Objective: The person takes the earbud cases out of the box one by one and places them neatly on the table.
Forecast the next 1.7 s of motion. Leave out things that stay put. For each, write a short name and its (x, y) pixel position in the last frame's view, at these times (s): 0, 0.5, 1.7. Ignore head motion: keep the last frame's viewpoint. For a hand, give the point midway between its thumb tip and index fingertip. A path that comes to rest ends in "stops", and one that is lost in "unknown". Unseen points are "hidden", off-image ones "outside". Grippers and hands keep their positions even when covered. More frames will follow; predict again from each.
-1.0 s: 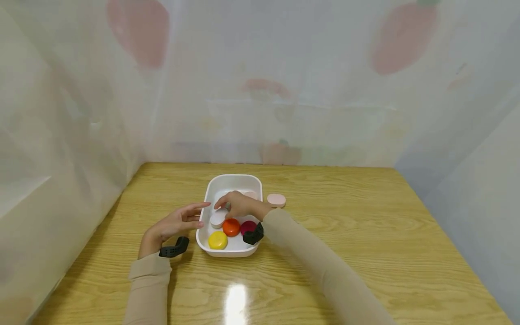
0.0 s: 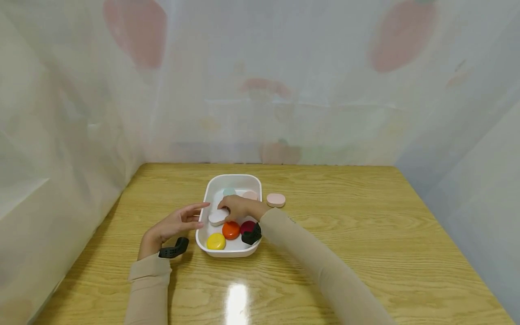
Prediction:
white oval earbud case: (219, 216) (219, 211) (269, 196)
right hand: (218, 218) (220, 213) (270, 198)

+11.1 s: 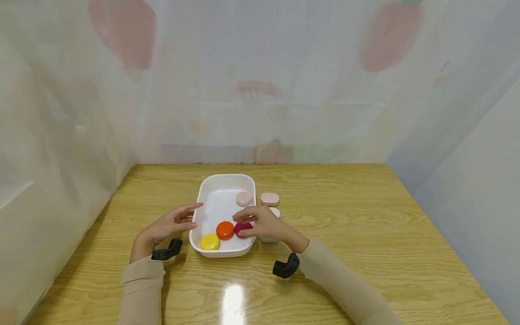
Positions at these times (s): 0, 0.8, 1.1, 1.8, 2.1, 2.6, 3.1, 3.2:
orange round earbud case: (225, 230) (225, 230) (225, 231) (223, 225) (231, 218) (251, 206) (272, 207) (278, 206)
right hand: (235, 228) (217, 231) (219, 232) (217, 229) (226, 222) (246, 208) (268, 208) (273, 207)

